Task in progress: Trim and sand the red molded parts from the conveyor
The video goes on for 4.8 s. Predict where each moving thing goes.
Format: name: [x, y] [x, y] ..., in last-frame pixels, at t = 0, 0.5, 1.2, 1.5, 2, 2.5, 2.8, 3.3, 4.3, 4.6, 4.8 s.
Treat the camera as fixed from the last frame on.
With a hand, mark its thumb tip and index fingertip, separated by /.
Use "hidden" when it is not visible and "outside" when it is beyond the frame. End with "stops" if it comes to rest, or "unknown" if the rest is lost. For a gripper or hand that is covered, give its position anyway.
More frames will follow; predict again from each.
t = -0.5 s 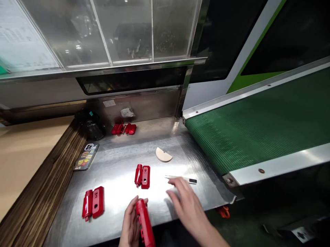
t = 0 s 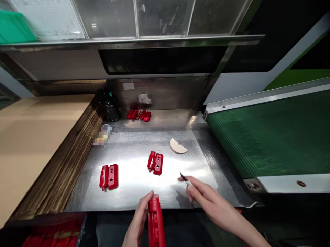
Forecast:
red molded plastic part: [156, 222] [153, 239] [152, 243] [152, 245] outside outside outside outside [160, 244] [163, 237] [162, 238]
white craft knife: [187, 183] [162, 227] [160, 230] [161, 232] [162, 236] [163, 238] [163, 240] [164, 241] [182, 225] [181, 224] [189, 205]
left hand: [143, 212]/[153, 194] [149, 221]/[160, 215] [141, 228]/[155, 214] [138, 228]/[156, 214] outside/[158, 216] outside/[160, 218] outside/[161, 219] outside/[158, 219] outside/[160, 213] [157, 246]/[165, 209] [156, 245]/[163, 208]
right hand: [188, 183]/[181, 184] [163, 227]/[163, 238] [164, 231]/[168, 242] [164, 234]/[168, 243] [165, 239]/outside [165, 240]/outside [166, 242]/outside [166, 244]/outside [167, 225]/[166, 229] [170, 221]/[167, 228] [180, 198]/[180, 207]

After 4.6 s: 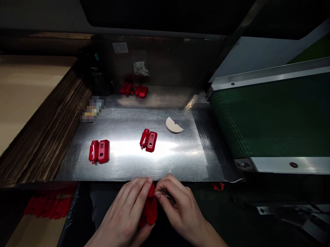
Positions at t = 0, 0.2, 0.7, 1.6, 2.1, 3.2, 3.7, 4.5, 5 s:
red molded plastic part: [150, 205] [149, 205] [146, 206] [148, 221] [147, 223] [119, 180] [115, 176] [112, 177] [110, 179]
white craft knife: [168, 196] [179, 179] [183, 168] [159, 213] hidden hidden [190, 160] stops
beige half-round sanding pad: [173, 126] [173, 126] [173, 126] [173, 126] [173, 126] [167, 143] [138, 178] [137, 182] [138, 183]
left hand: [144, 211]/[153, 182] [143, 210]/[151, 181] [144, 216]/[149, 181] [147, 236]/[153, 193] [149, 242]/[154, 194] [118, 195]/[114, 161] [127, 188]/[105, 163] [126, 190]/[105, 164] [123, 193]/[104, 163]
right hand: [158, 192]/[154, 198] [170, 173]/[169, 180] [182, 167]/[179, 172] [157, 210]/[169, 226] [159, 211]/[177, 231] [161, 147]/[165, 152] [134, 184]/[137, 190] [134, 186]/[136, 192] [133, 191]/[134, 196]

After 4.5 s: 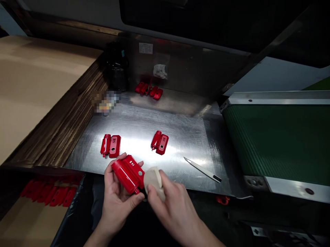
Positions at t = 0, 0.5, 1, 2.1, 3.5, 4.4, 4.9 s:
red molded plastic part: [128, 174] [129, 176] [130, 181] [126, 144] stops
red molded plastic part: [159, 142] [159, 142] [159, 142] [159, 142] [152, 168] [149, 195] [141, 186]
beige half-round sanding pad: [154, 183] [155, 185] [192, 137] [194, 141] stops
left hand: [143, 190]/[121, 160] [143, 192]/[121, 159] [118, 194]/[127, 163] [144, 190]/[150, 177] [142, 172]/[139, 155] [130, 210]/[149, 168] [139, 205]/[140, 162]
right hand: [150, 187]/[152, 193] [151, 192]/[151, 197] [191, 137]/[195, 134] [156, 160]/[157, 169] [165, 172]/[166, 174] [147, 227]/[148, 169] [185, 166]/[186, 164]

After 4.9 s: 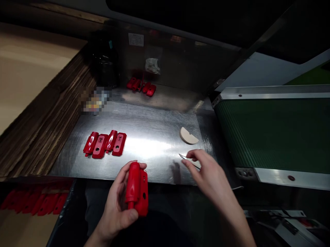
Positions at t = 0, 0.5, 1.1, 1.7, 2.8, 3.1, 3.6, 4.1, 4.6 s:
red molded plastic part: [137, 189] [151, 212] [155, 233] [155, 233] [150, 241] [150, 246] [153, 246] [153, 231] [150, 191]
white craft knife: [193, 163] [196, 164] [164, 209] [162, 211] [158, 213] [158, 219] [161, 222] [181, 170] [190, 161]
left hand: [135, 212]/[135, 163] outside/[147, 180] outside/[158, 197] outside/[157, 196] outside/[152, 199] outside/[154, 202] outside/[158, 206] outside/[156, 192] [146, 215]/[139, 166]
right hand: [182, 164]/[183, 161] [194, 165]/[189, 166] [165, 209]/[175, 226] [164, 212]/[173, 226] [158, 214]/[169, 231] [159, 218]/[172, 238] [161, 219]/[175, 242] [178, 168]/[176, 179] [189, 138]/[190, 134]

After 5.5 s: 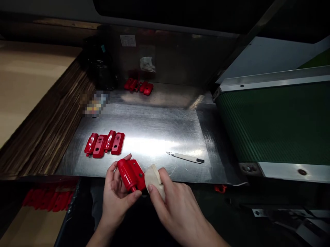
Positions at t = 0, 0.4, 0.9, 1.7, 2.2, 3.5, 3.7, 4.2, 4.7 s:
red molded plastic part: [131, 175] [128, 173] [127, 172] [127, 175] [124, 173] [143, 196] [139, 198] [134, 195] [137, 195]
beige half-round sanding pad: [154, 180] [151, 185] [152, 177] [149, 189] [145, 188] [174, 132] stops
orange-handled cutters: [221, 189] [221, 189] [221, 189] [221, 189] [221, 189] [218, 189] [225, 218] [170, 232] [172, 208]
left hand: [140, 187]/[121, 162] [138, 185]/[116, 161] [139, 184]/[115, 159] [138, 186]/[115, 160] [127, 181]/[115, 158] [138, 201]/[149, 188] [137, 198]/[143, 189] [136, 195]/[136, 191] [140, 200]/[141, 188]
right hand: [153, 187]/[154, 190] [151, 185]/[151, 186] [151, 183]/[152, 186] [148, 189]/[148, 190] [146, 185]/[144, 182] [209, 175]/[209, 179] [219, 213]/[220, 210] [179, 236]/[175, 233] [179, 228]/[181, 229]

